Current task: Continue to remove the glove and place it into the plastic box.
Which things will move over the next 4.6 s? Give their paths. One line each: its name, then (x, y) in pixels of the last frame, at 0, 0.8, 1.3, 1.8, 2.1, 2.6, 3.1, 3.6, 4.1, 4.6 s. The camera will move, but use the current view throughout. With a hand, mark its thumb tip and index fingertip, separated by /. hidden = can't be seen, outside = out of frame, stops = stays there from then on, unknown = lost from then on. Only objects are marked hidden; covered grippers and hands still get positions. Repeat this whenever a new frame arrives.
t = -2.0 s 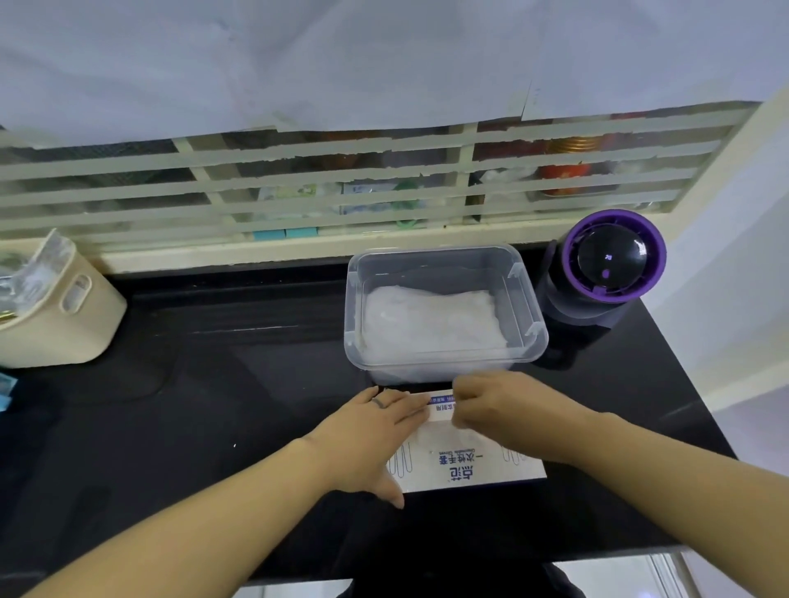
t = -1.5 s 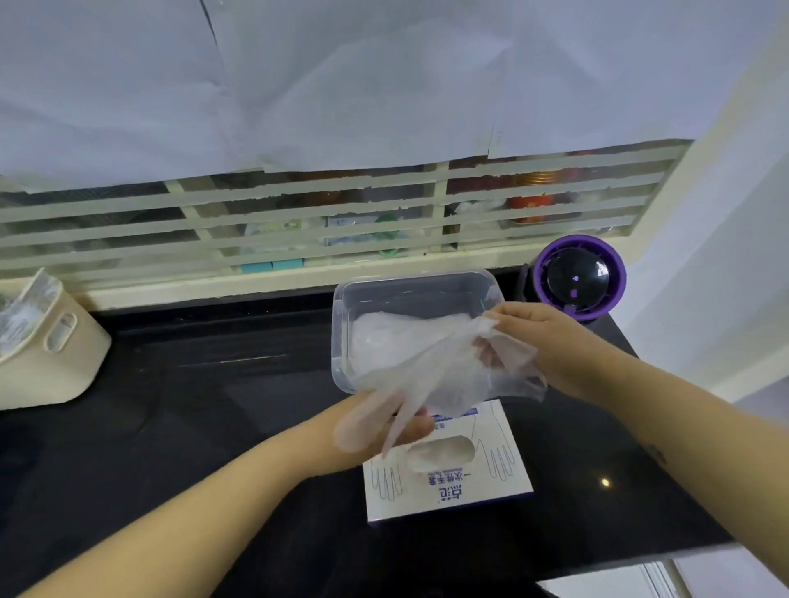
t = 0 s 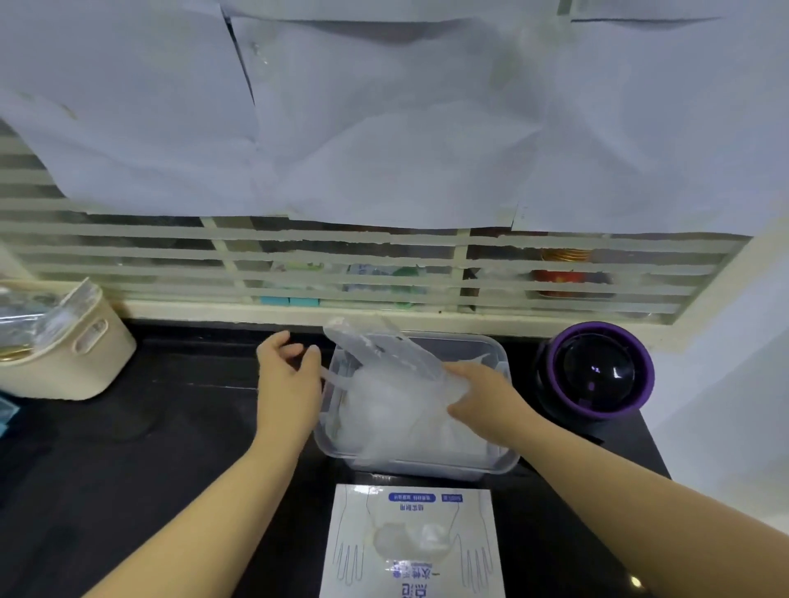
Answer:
translucent disposable glove: (401, 388) (416, 415) (418, 416) hidden hidden hidden hidden hidden hidden hidden
translucent disposable glove: hidden hidden hidden hidden hidden (398, 539) (422, 513) (418, 510) (421, 477) (436, 496)
left hand: (311, 344)/(290, 328) (408, 424)/(419, 390) (405, 417)/(402, 377) (393, 411)/(416, 394) (375, 529)/(395, 500) (372, 586)/(392, 484) (373, 590)/(395, 481) (387, 492)/(404, 484) (389, 441)/(355, 391) (452, 501)/(436, 415)
right hand: (450, 401)/(434, 358) (433, 406)/(422, 380) (428, 454)/(444, 384) (406, 490)/(388, 486) (417, 531)/(385, 523) (425, 542)/(418, 544) (435, 440)/(436, 448) (432, 460)/(432, 466) (442, 458)/(430, 469) (428, 476)/(398, 477)

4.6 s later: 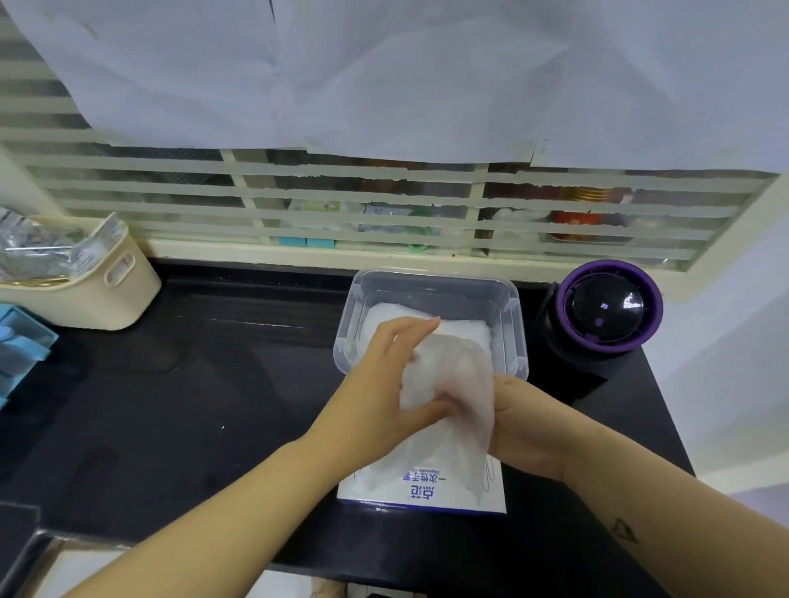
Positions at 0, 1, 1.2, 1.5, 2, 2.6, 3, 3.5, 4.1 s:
translucent disposable glove: (446, 401) (510, 335) (523, 338) (510, 348) (505, 350) (460, 343) (449, 313) (418, 320) (431, 339)
translucent disposable glove: hidden (417, 471) (422, 474) (418, 470) (393, 467) stops
left hand: (461, 404)/(450, 325) (402, 455)/(443, 440) (436, 466)/(450, 447) (442, 491)/(454, 447) (392, 344)/(377, 375) (424, 320)/(441, 338) (389, 275)/(397, 252) (378, 260)/(390, 237) (410, 345)/(423, 343)
right hand: (439, 385)/(411, 388) (515, 323)/(504, 323) (519, 335)/(511, 335) (500, 349)/(498, 342) (527, 324)/(488, 325) (469, 316)/(429, 321) (462, 278)/(430, 292) (471, 306)/(463, 267) (468, 322)/(457, 270)

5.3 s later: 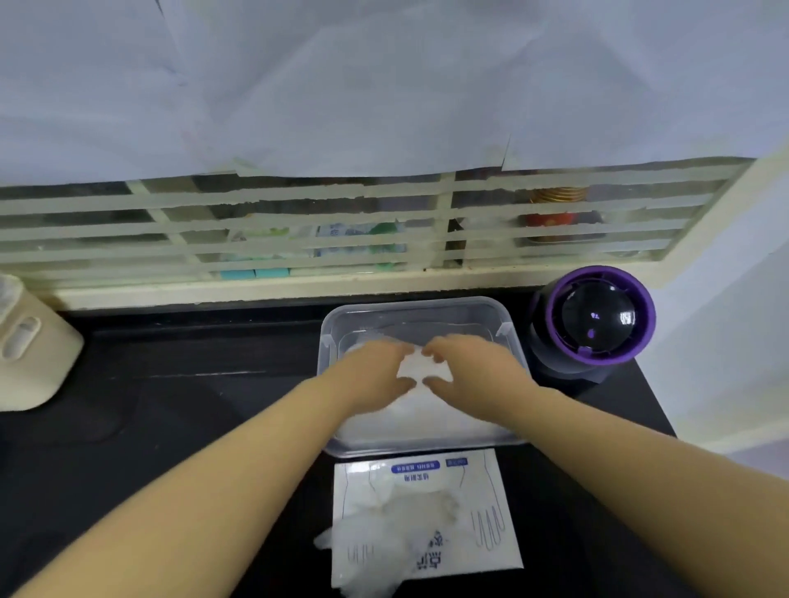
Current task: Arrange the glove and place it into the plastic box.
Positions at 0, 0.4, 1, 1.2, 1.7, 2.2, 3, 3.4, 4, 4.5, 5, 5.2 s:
translucent disposable glove: (392, 536) (403, 531) (413, 437) (424, 391) (428, 306) (424, 280) (402, 347) (394, 352) (405, 366) (417, 374) (419, 387) (419, 395)
left hand: (415, 373)/(420, 342) (416, 547)/(416, 486) (370, 484)/(382, 499) (370, 418)/(390, 420) (361, 367)/(366, 377) (289, 276)/(375, 370) (367, 298)/(412, 298) (337, 305)/(381, 302) (396, 390)/(381, 385) (395, 396)/(390, 384) (421, 408)/(406, 351) (421, 425)/(393, 347)
right hand: (419, 375)/(417, 341) (442, 533)/(416, 472) (461, 462)/(463, 467) (478, 414)/(466, 415) (510, 287)/(483, 307) (467, 291)/(451, 279) (497, 316)/(523, 263) (438, 352)/(426, 298) (444, 372)/(432, 314) (458, 385)/(446, 354) (434, 412)/(425, 361) (444, 433)/(435, 364)

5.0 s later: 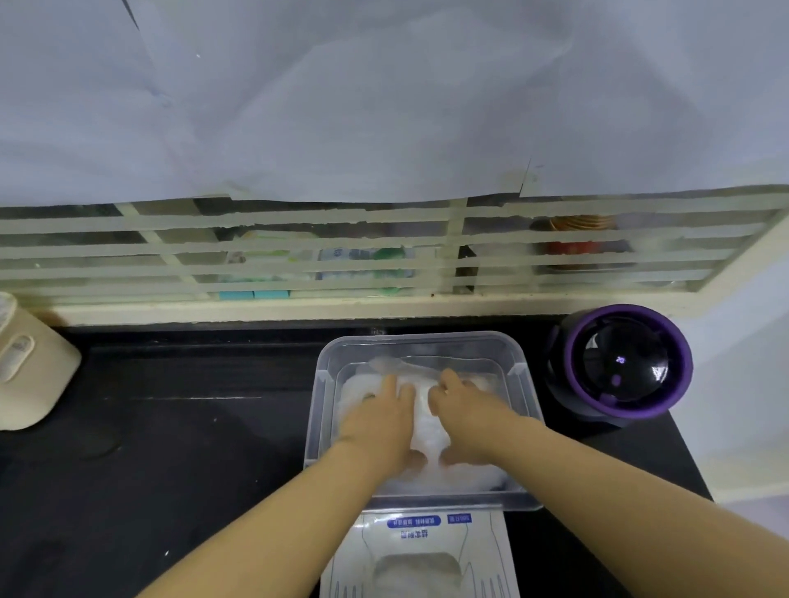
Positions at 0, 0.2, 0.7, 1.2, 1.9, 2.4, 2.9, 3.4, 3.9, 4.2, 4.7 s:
translucent disposable glove: hidden hidden hidden hidden (399, 572) outside (431, 530) (437, 573) (482, 465) (487, 485) (509, 533)
translucent disposable glove: hidden hidden hidden hidden hidden hidden hidden hidden (360, 567) (372, 562) outside
left hand: (423, 450)/(409, 383) (422, 467)/(396, 377) (408, 429)/(410, 383) outside outside/(374, 519) outside/(375, 520) (377, 557)/(358, 474) (431, 527)/(425, 517) (412, 586)/(432, 569) outside/(457, 565) outside/(459, 547)
right hand: (437, 455)/(429, 395) (447, 479)/(441, 397) (437, 431)/(431, 391) (425, 560)/(410, 544) (425, 571)/(417, 564) (429, 496)/(435, 499) (466, 461)/(443, 464) (421, 511)/(398, 516) (534, 421)/(510, 420) (528, 446)/(501, 439) (550, 490)/(496, 466)

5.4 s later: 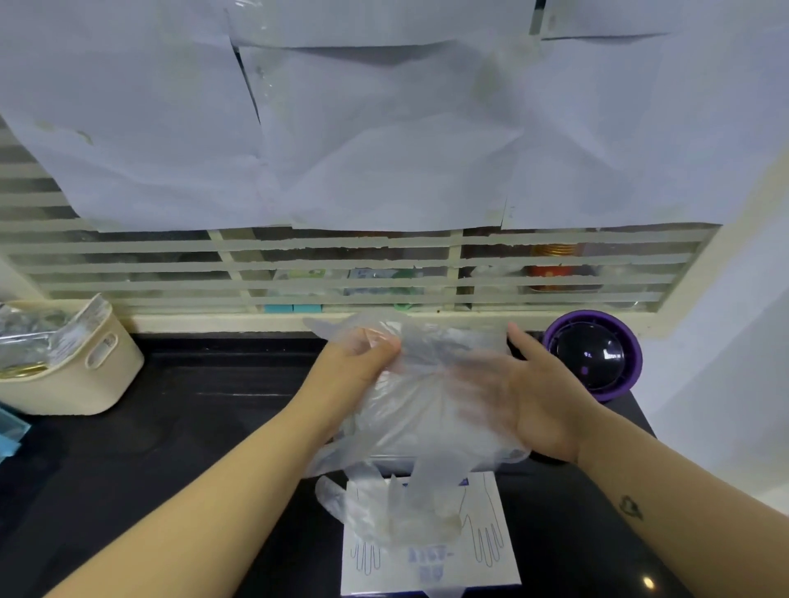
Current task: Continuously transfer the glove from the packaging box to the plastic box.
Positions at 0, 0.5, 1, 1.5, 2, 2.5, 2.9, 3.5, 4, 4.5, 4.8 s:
translucent disposable glove: (422, 395) (404, 344) (409, 360) (422, 393) (424, 406) (423, 418) (427, 417) hidden hidden hidden hidden
translucent disposable glove: (397, 515) (397, 515) (397, 515) (397, 515) (397, 515) (397, 515) (397, 515) (416, 534) (421, 462) (436, 409) (428, 433)
left hand: (397, 335)/(401, 352) (388, 298)/(391, 322) (341, 314)/(330, 303) (404, 407)/(418, 385) (411, 418)/(427, 397) (409, 436)/(407, 376) (418, 421)/(411, 380) (421, 546)/(434, 477) (378, 409)/(391, 409) (335, 353)/(342, 342) (461, 399)/(423, 308)
right hand: (495, 328)/(451, 350) (454, 358)/(462, 315) (450, 378)/(450, 314) (455, 406)/(451, 350) (432, 426)/(425, 385) (424, 452)/(438, 387) (432, 448)/(439, 390) (425, 558)/(416, 500) (459, 424)/(459, 426) (491, 368)/(495, 337) (460, 372)/(458, 338)

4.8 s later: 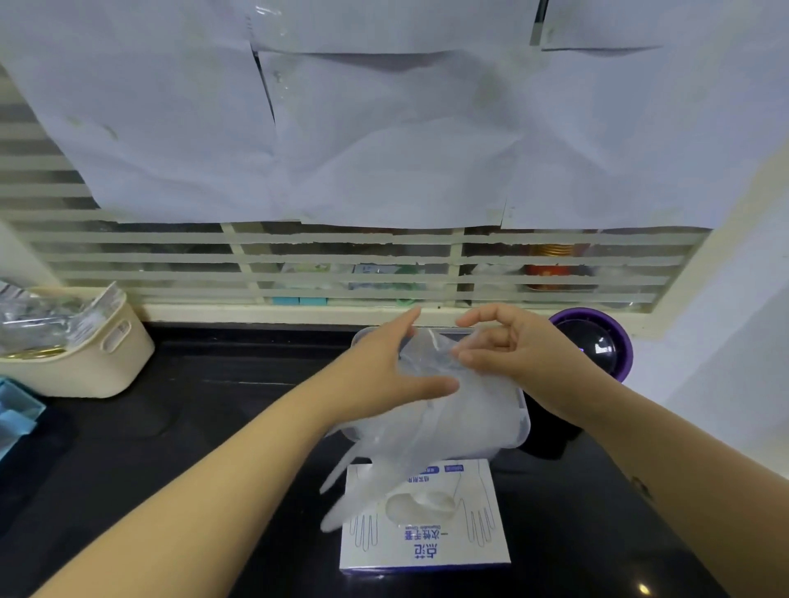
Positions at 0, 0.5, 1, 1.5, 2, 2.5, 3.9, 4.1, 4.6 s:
translucent disposable glove: (425, 413) (441, 387) (438, 331) (459, 321) (435, 346) (439, 380) (425, 419) (425, 420) hidden
left hand: (457, 383)/(424, 300) (413, 295)/(423, 304) (389, 374)/(394, 373) (390, 309)/(413, 358) (390, 329)/(402, 313) (426, 369)/(445, 353) (411, 439)/(414, 380) (408, 438)/(408, 376) (417, 391)/(435, 373)
right hand: (457, 357)/(455, 327) (480, 325)/(488, 328) (490, 295)/(492, 297) (462, 249)/(463, 274) (475, 303)/(478, 322) (459, 388)/(464, 391) (439, 446)/(443, 383) (445, 447)/(442, 376) (429, 419)/(419, 420)

